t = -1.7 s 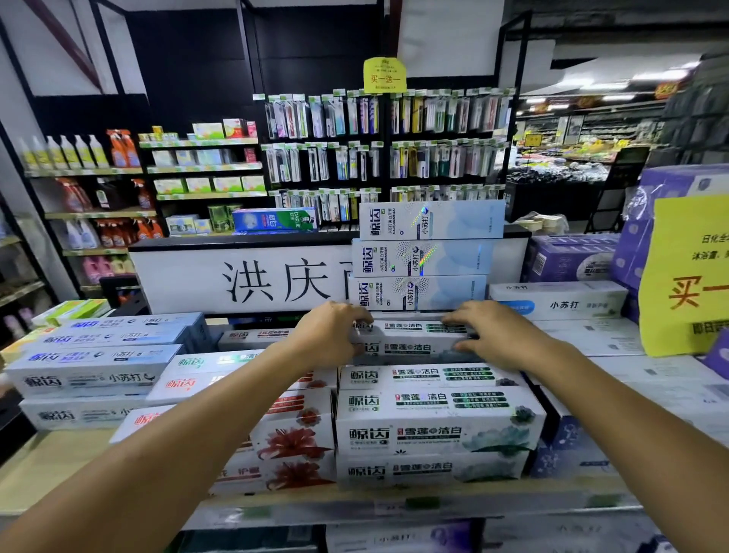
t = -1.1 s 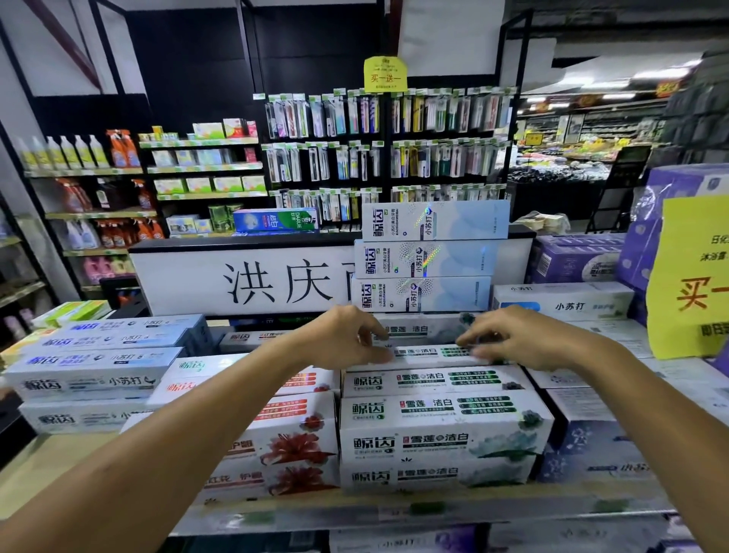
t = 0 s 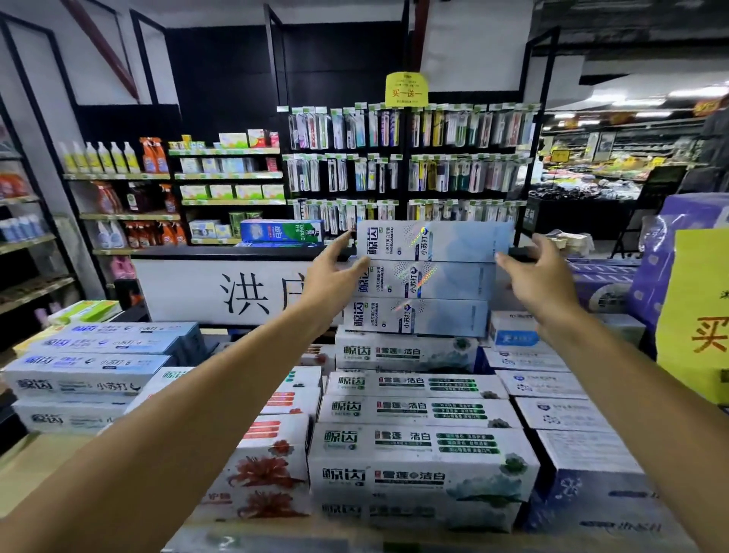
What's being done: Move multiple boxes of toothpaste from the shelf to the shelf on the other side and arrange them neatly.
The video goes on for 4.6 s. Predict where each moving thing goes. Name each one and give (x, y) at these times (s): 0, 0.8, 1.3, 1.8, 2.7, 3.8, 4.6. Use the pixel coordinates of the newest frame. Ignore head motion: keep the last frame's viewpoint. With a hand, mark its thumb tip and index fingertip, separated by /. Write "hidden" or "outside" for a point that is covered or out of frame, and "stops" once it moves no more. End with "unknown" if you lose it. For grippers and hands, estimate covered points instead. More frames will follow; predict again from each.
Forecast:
light blue toothpaste box: (434, 242) (427, 230) (372, 260) (356, 276) (310, 289) outside outside
light blue toothpaste box: (424, 279) (424, 279) (424, 279) (426, 276) (423, 247) outside outside
left hand: (368, 257)/(349, 231) (343, 254)/(345, 220) (322, 225)/(319, 230) (362, 254)/(355, 253) (314, 248)/(319, 266) outside outside
right hand: (497, 250)/(527, 235) (466, 234)/(490, 208) (405, 294)/(407, 274) (432, 297)/(445, 251) (412, 253)/(414, 267) outside (49, 388)/outside

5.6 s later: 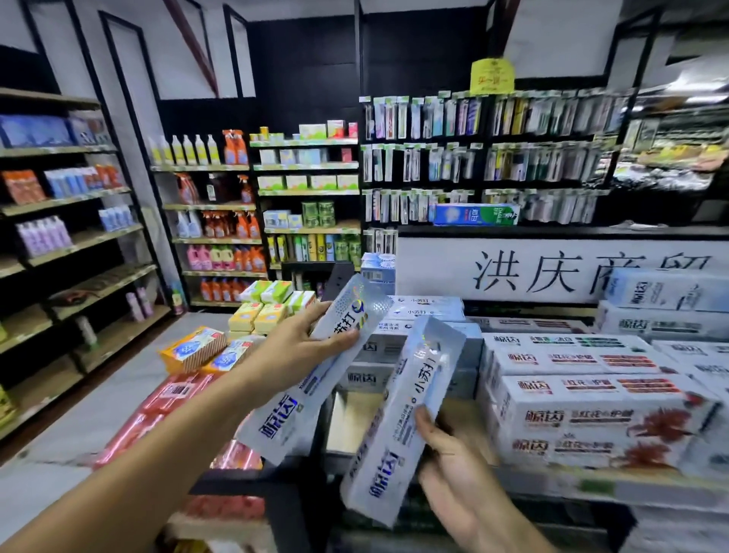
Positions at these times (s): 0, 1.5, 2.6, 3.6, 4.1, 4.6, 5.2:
light blue toothpaste box: (316, 368) (371, 348) (422, 394) (403, 411) (406, 419) stops
light blue toothpaste box: (403, 420) (388, 386) (354, 367) stops
light blue toothpaste box: (670, 291) (670, 291) (670, 291) (670, 291) (670, 291) (668, 290) (677, 261)
left hand: (357, 329)/(353, 310) (402, 353)/(387, 299) (446, 420)/(451, 354) (389, 421)/(389, 398) (474, 340)/(480, 341) (599, 306)/(601, 302) (625, 313)/(604, 294)
right hand: (411, 411)/(399, 398) (421, 396)/(402, 372) (467, 398)/(464, 382) (422, 440)/(418, 398) (488, 365)/(486, 356) (692, 279)/(678, 252) (696, 276)/(694, 239)

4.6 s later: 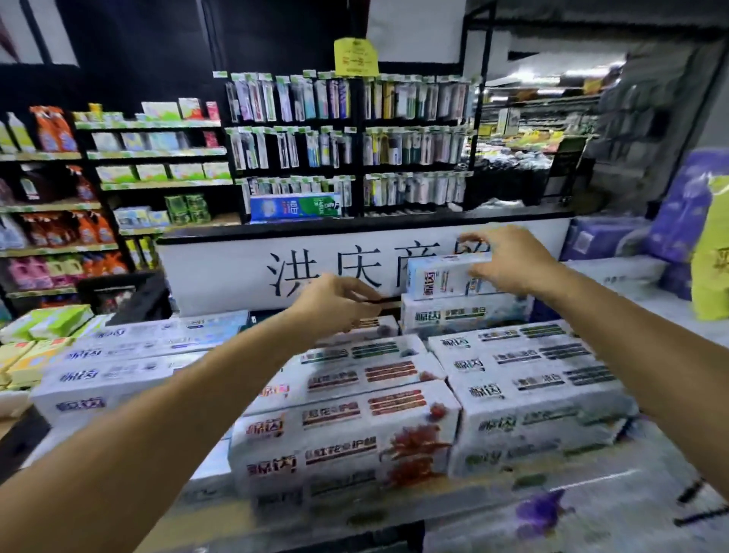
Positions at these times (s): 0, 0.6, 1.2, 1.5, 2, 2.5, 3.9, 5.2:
white and green toothpaste box: (467, 312) (467, 312) (468, 305) (475, 315) (482, 317) (499, 318) hidden hidden
light blue toothpaste box: (461, 275) (478, 242) (560, 231) (558, 230) (550, 236) (560, 231) outside (55, 410)
left hand: (378, 307)/(380, 302) (415, 307)/(404, 287) (435, 314)/(422, 298) (441, 323)/(429, 303) (448, 329)/(441, 316) (488, 315)/(483, 316) outside outside
right hand: (467, 265)/(458, 238) (471, 262)/(471, 223) (546, 225)/(545, 198) (545, 225)/(543, 195) (530, 231)/(539, 209) (537, 229)/(550, 205) outside/(29, 344) (154, 369)/(127, 369)

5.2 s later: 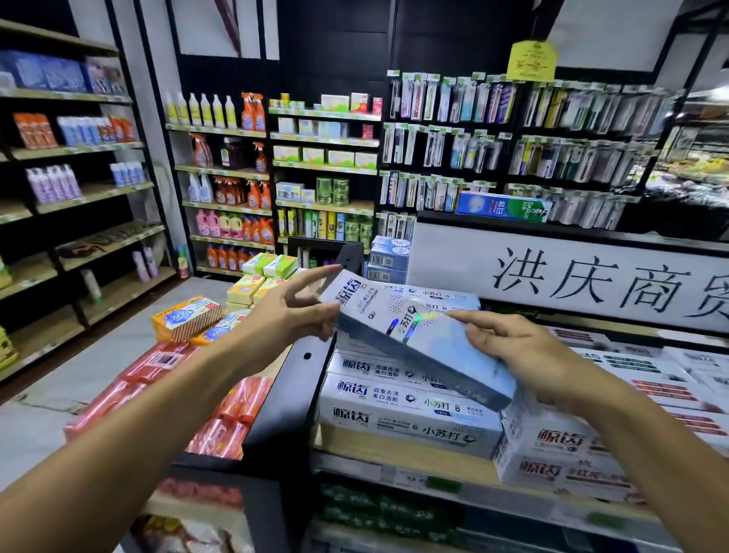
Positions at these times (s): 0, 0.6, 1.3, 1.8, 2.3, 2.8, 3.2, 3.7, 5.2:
light blue toothpaste box: (416, 336) (401, 329) (451, 292) (442, 320) (405, 429) (393, 438) (395, 431) (395, 431) (406, 377)
left hand: (337, 306)/(342, 272) (327, 287)/(331, 292) (418, 345)/(421, 288) (335, 338)/(342, 283) (326, 436)/(342, 389) (327, 448)/(358, 407) (337, 453)/(368, 405) (333, 444)/(365, 403) (339, 409)/(347, 347)
right hand: (464, 326)/(443, 320) (456, 335)/(447, 332) (402, 377)/(407, 327) (504, 331)/(537, 276) (453, 492)/(465, 424) (459, 489)/(459, 435) (461, 491)/(449, 441) (459, 508)/(446, 430) (428, 402)/(417, 337)

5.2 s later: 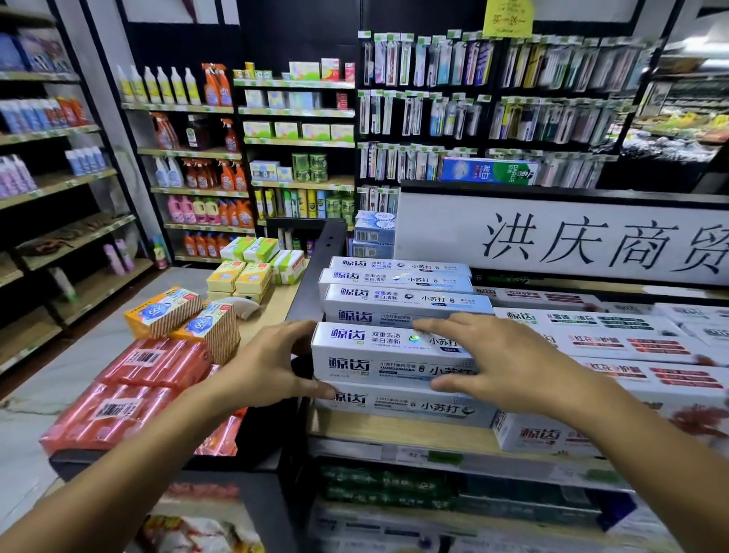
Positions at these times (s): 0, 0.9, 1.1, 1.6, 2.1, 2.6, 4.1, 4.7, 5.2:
light blue toothpaste box: (404, 402) (395, 412) (395, 415) (392, 434) (396, 429) (399, 429) (403, 421) stops
light blue toothpaste box: hidden hidden hidden hidden hidden hidden (403, 354) (404, 363) (398, 368)
light blue toothpaste box: (401, 355) (403, 358) (402, 360) (401, 373) (402, 372) (402, 376) (413, 378) stops
left hand: (335, 393)/(337, 329) (334, 402)/(324, 368) (333, 398)/(335, 359) (324, 407)/(324, 370) (326, 411)/(323, 374) (328, 412)/(324, 374) (330, 352)/(335, 337) (327, 364)/(337, 340) (329, 359)/(337, 345)
right hand: (426, 379)/(410, 313) (418, 375)/(401, 320) (422, 393)/(406, 324) (425, 411)/(411, 333) (433, 421)/(408, 343) (434, 421)/(411, 345) (412, 327)/(422, 346) (444, 336)/(432, 349) (441, 345)/(422, 350)

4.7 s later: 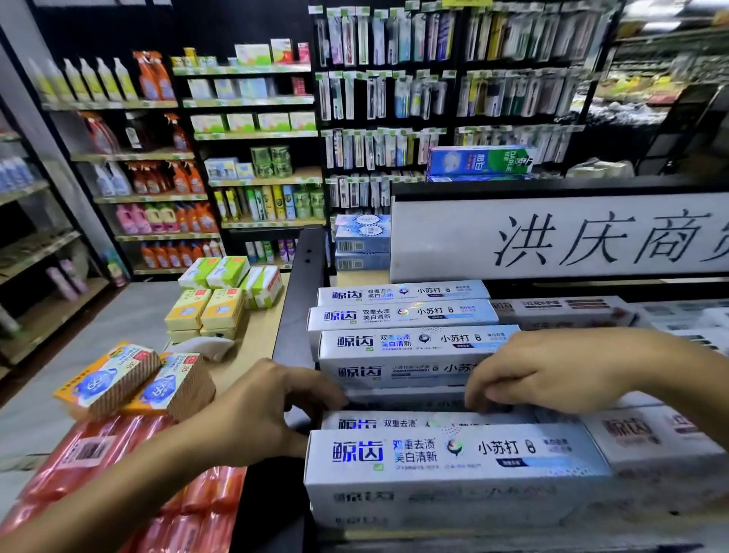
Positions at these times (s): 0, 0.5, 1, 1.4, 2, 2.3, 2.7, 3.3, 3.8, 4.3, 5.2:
light blue toothpaste box: (427, 420) (420, 426) (393, 422) (393, 422) (393, 422) (393, 422) (393, 422) (393, 422) hidden hidden hidden
light blue toothpaste box: (416, 355) (416, 355) (416, 355) (418, 356) (419, 363) (419, 364) (418, 362) (419, 372) (430, 394) (439, 399) (440, 405)
left hand: (334, 444)/(342, 408) (336, 439)/(343, 415) (325, 380)/(308, 374) (340, 406)/(331, 386) (342, 414)/(327, 393) (340, 410)/(335, 385) (337, 408)/(334, 382) (325, 421)/(324, 388) (323, 424)/(327, 391) (328, 423)/(348, 383) (327, 399)/(352, 384)
right hand: (480, 391)/(464, 406) (478, 403)/(451, 407) (476, 357)/(466, 352) (471, 358)/(453, 321) (467, 365)/(449, 322) (466, 370)/(450, 326) (468, 369)/(452, 326) (472, 383)/(449, 335) (491, 407)/(462, 356) (501, 416)/(455, 375) (490, 392)/(448, 378)

